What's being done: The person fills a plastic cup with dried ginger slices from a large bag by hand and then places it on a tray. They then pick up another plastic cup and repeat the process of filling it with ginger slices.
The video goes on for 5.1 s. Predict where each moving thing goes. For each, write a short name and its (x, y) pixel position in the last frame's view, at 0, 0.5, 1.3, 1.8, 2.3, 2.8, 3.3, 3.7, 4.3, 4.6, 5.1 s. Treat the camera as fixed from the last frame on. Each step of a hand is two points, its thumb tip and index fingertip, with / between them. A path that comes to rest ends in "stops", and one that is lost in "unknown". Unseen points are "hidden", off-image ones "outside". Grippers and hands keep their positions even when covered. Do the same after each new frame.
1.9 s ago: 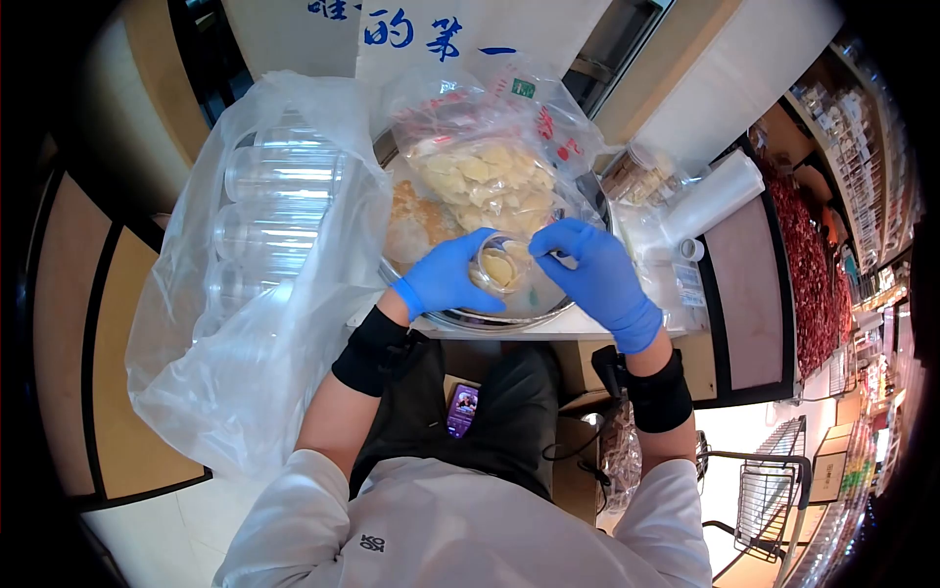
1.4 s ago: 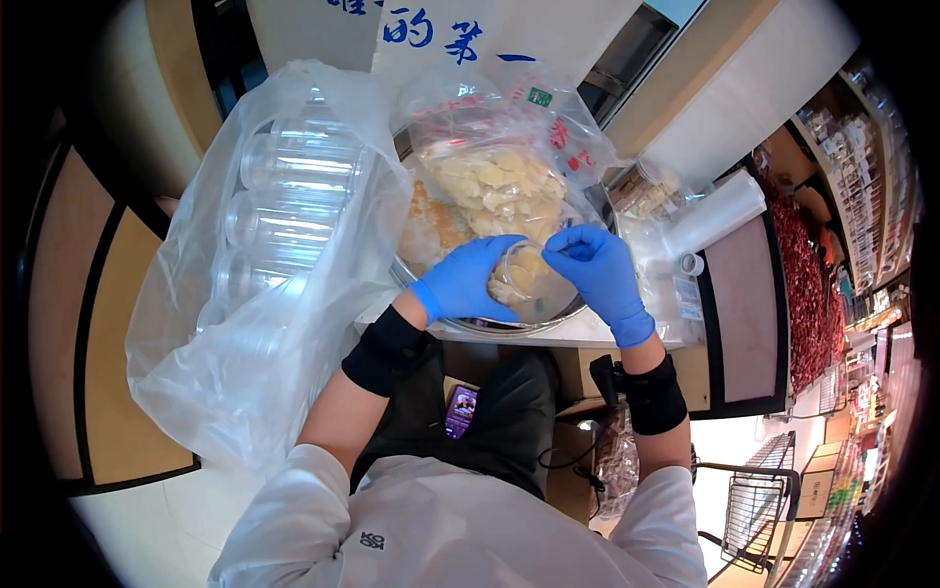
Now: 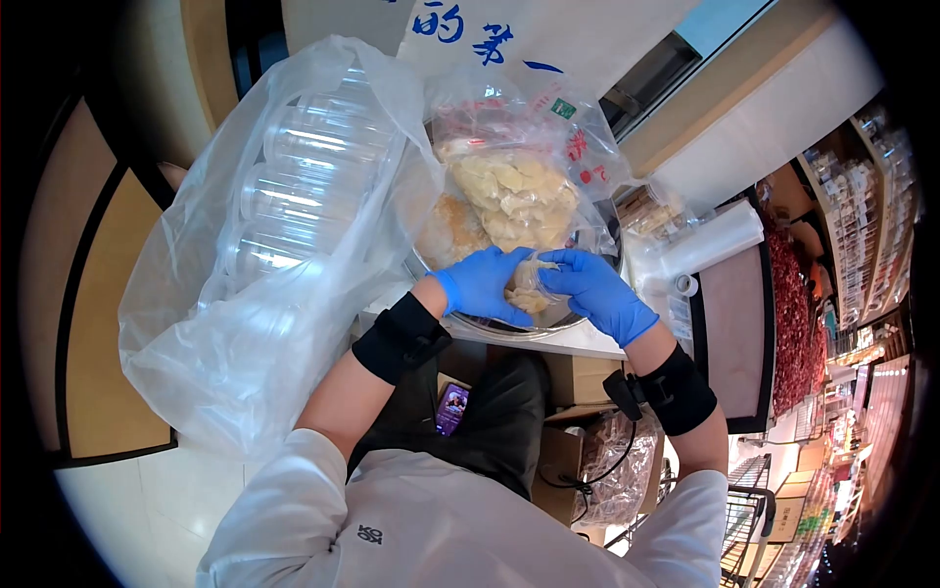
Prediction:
dried ginger slice: (538, 269) (534, 273) (531, 273) (520, 274) (521, 279) hidden hidden hidden hidden hidden hidden
left hand: (530, 321)/(535, 248) (528, 322)/(536, 247) (527, 322)/(529, 245) (524, 320)/(518, 252) (508, 309)/(539, 256) (506, 262)/(536, 245) (523, 266)/(540, 247) (535, 285)/(538, 253) stops
right hand: (543, 271)/(537, 263) (547, 269)/(538, 270) (550, 271)/(538, 269) (543, 272)/(528, 272) (553, 264)/(540, 259) (528, 268)/(523, 259) (539, 269)/(530, 256) (539, 274)/(526, 262) (527, 283)/(523, 281) (527, 285)/(524, 277) (543, 276)/(523, 279)

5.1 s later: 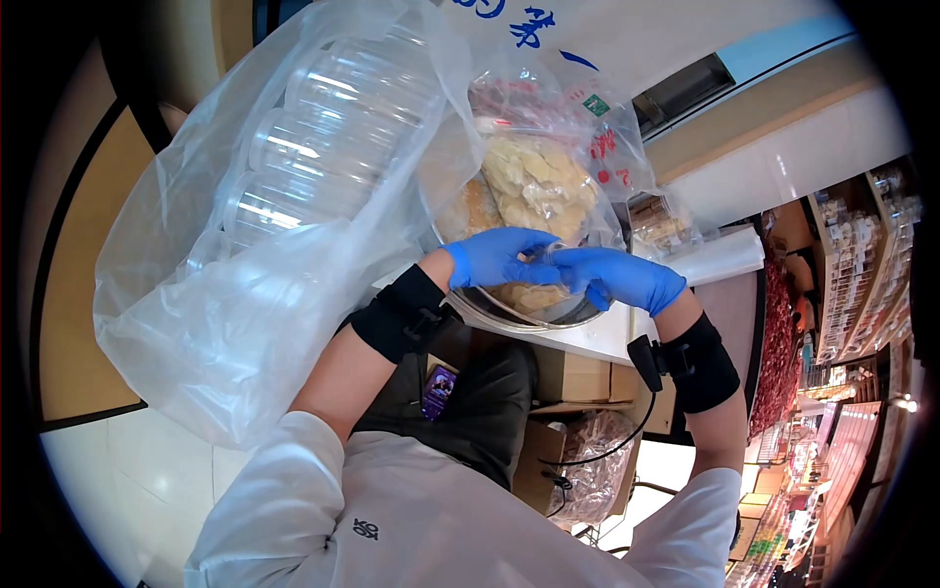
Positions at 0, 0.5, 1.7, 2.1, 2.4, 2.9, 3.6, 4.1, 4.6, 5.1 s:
clear plastic cup: (535, 284) (541, 274) (537, 268) (537, 268) (543, 268) (544, 261) (545, 267) (549, 273) (551, 278) (551, 281)
dried ginger slice: hidden hidden hidden hidden hidden (619, 252) (577, 264) (556, 266) (552, 273) (552, 278)
left hand: (555, 280)/(562, 244) (556, 276)/(550, 243) (533, 214)/(537, 224) (540, 207)/(548, 233) (550, 297)/(567, 243) (542, 299)/(563, 229) (533, 296)/(550, 231) (543, 306)/(553, 240) (541, 314)/(532, 252) (547, 312)/(538, 245)
right hand: (570, 274)/(545, 273) (599, 230)/(581, 231) (550, 238)/(563, 227) (565, 230)/(571, 228) (574, 231)/(576, 235) (634, 264)/(643, 257) (597, 270)/(597, 251) (577, 267)/(577, 255) (576, 278)/(576, 266) (580, 280)/(573, 260)

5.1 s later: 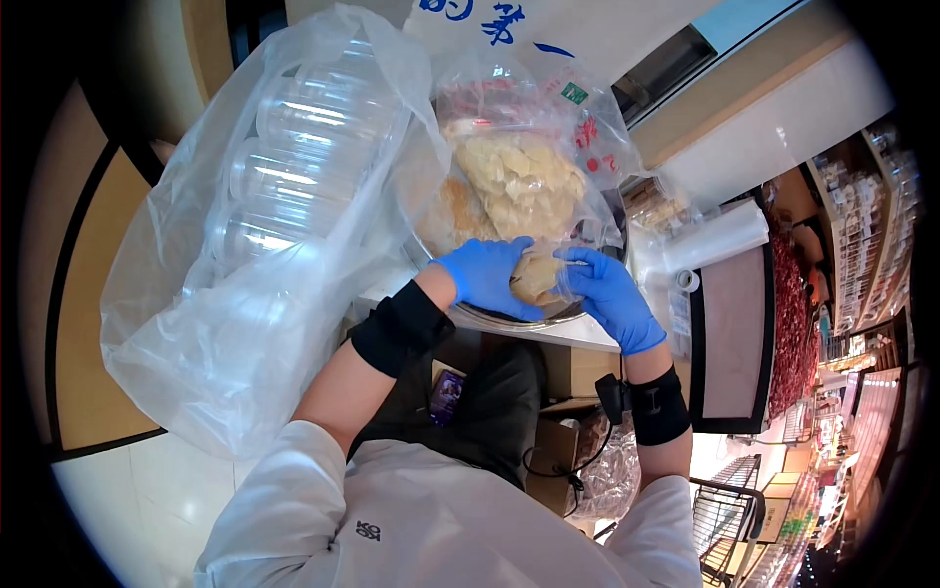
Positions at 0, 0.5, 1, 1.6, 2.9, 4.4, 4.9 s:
clear plastic cup: (542, 276) (545, 279) (544, 289) (541, 289) (532, 274) (502, 245) (521, 242)
left hand: (537, 308)/(525, 241) (531, 292)/(532, 250) (527, 306)/(534, 255) (539, 304)/(523, 260) (525, 293)/(549, 236) (516, 278)/(502, 264) (528, 274)/(518, 255)
right hand: (567, 273)/(560, 253) (581, 273)/(577, 251) (578, 286)/(576, 271) (564, 289)/(554, 279) (557, 239)/(562, 223) (533, 245)/(547, 226) (539, 244)/(550, 218)

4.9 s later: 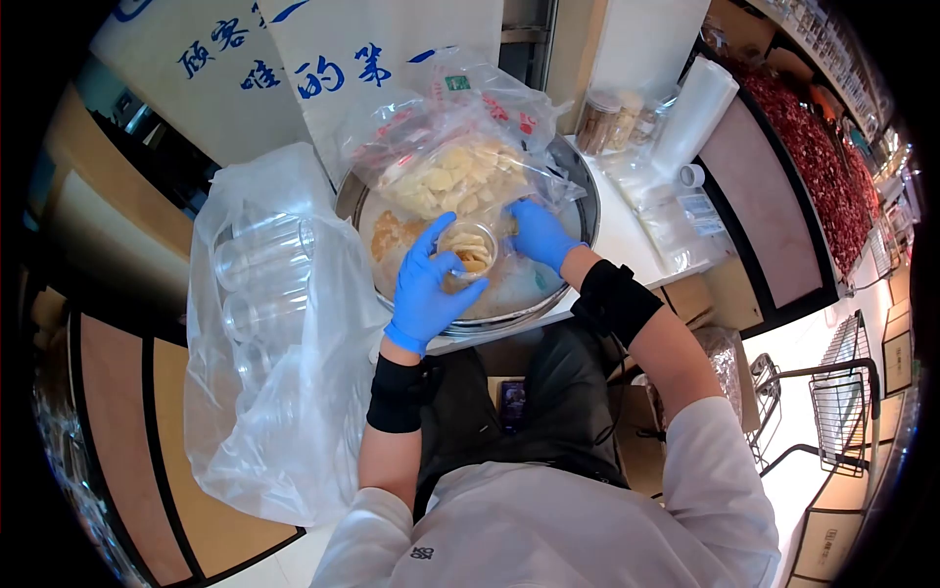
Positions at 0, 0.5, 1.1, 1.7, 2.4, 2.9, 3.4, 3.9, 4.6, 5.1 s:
clear plastic cup: (466, 253) (456, 253) (457, 253) (457, 259) (458, 256) (445, 248) (450, 258) stops
dried ginger slice: hidden hidden (545, 204) (457, 249) (456, 250) hidden hidden hidden hidden hidden
left hand: (481, 279)/(458, 270) (476, 279)/(450, 274) (476, 282)/(452, 275) (479, 281)/(455, 274) (476, 280)/(455, 272) (465, 260)/(423, 218) (433, 248)/(409, 220) (428, 247)/(413, 222) (384, 238)/(399, 223) (386, 241)/(406, 226)
right hand: (508, 235)/(505, 205) (507, 237)/(507, 221) (540, 215)/(538, 192) (470, 259)/(461, 234) (474, 249)/(470, 245) (505, 215)/(507, 206) (488, 245)/(484, 233) (502, 227)/(500, 217) (499, 229)/(503, 214) (489, 185)/(489, 166)

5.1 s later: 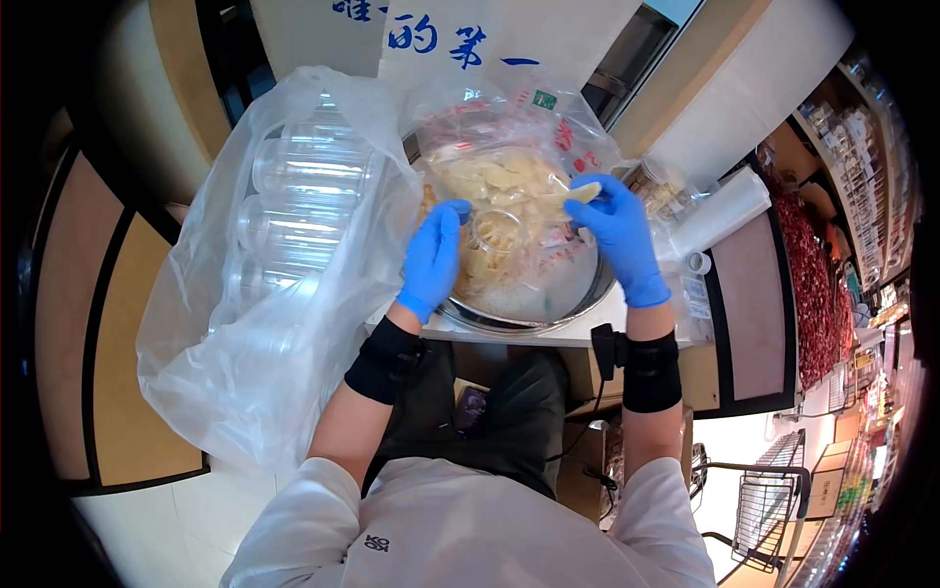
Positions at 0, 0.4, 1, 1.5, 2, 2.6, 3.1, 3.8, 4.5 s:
dried ginger slice: (579, 194) (492, 229) (511, 211) (485, 222) (486, 222) (510, 222) (509, 241) hidden hidden
left hand: (449, 209)/(465, 204) (450, 213)/(465, 206) (451, 214)/(472, 213) (453, 215)/(470, 211) (456, 217)/(473, 212) (487, 246)/(477, 209) (508, 288)/(489, 223) (512, 296)/(494, 230) (511, 289)/(489, 232)
right hand: (569, 201)/(572, 185) (506, 226)/(509, 221) (513, 213)/(517, 201) (480, 225)/(480, 219) (497, 225)/(492, 211) (527, 208)/(527, 198) (534, 240)/(530, 225) (514, 241)/(512, 237) (520, 238)/(526, 240)

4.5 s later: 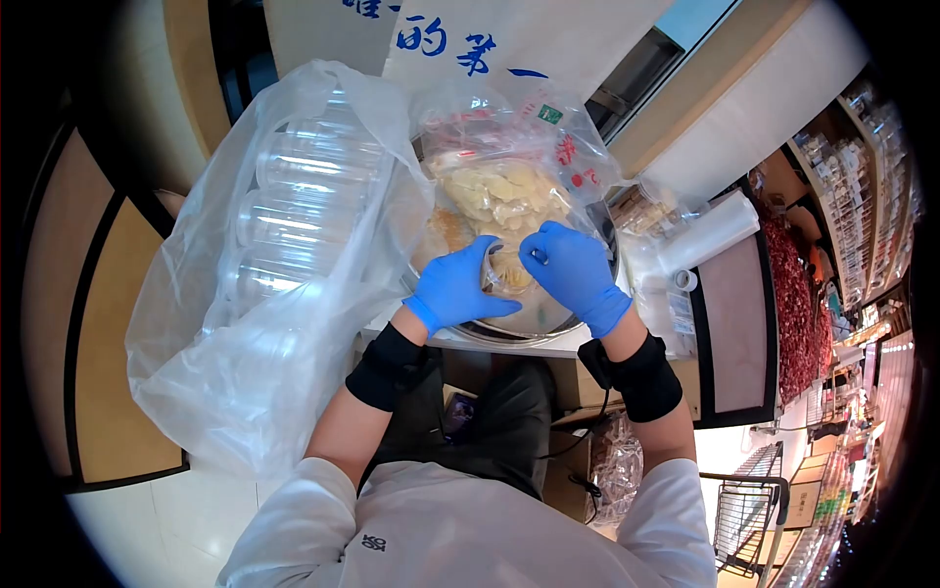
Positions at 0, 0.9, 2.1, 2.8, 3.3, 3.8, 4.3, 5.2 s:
left hand: (514, 301)/(494, 243) (517, 303)/(502, 242) (495, 276)/(488, 242) (504, 291)/(496, 252) (517, 294)/(507, 257) (527, 298)/(502, 222) (520, 303)/(508, 236) (520, 291)/(496, 224)
right hand: (526, 252)/(531, 254) (520, 248)/(526, 238) (534, 252)/(542, 244) (536, 245)/(536, 235) (535, 239)/(541, 229) (592, 260)/(594, 251) (521, 275)/(509, 270) (530, 280)/(521, 251)

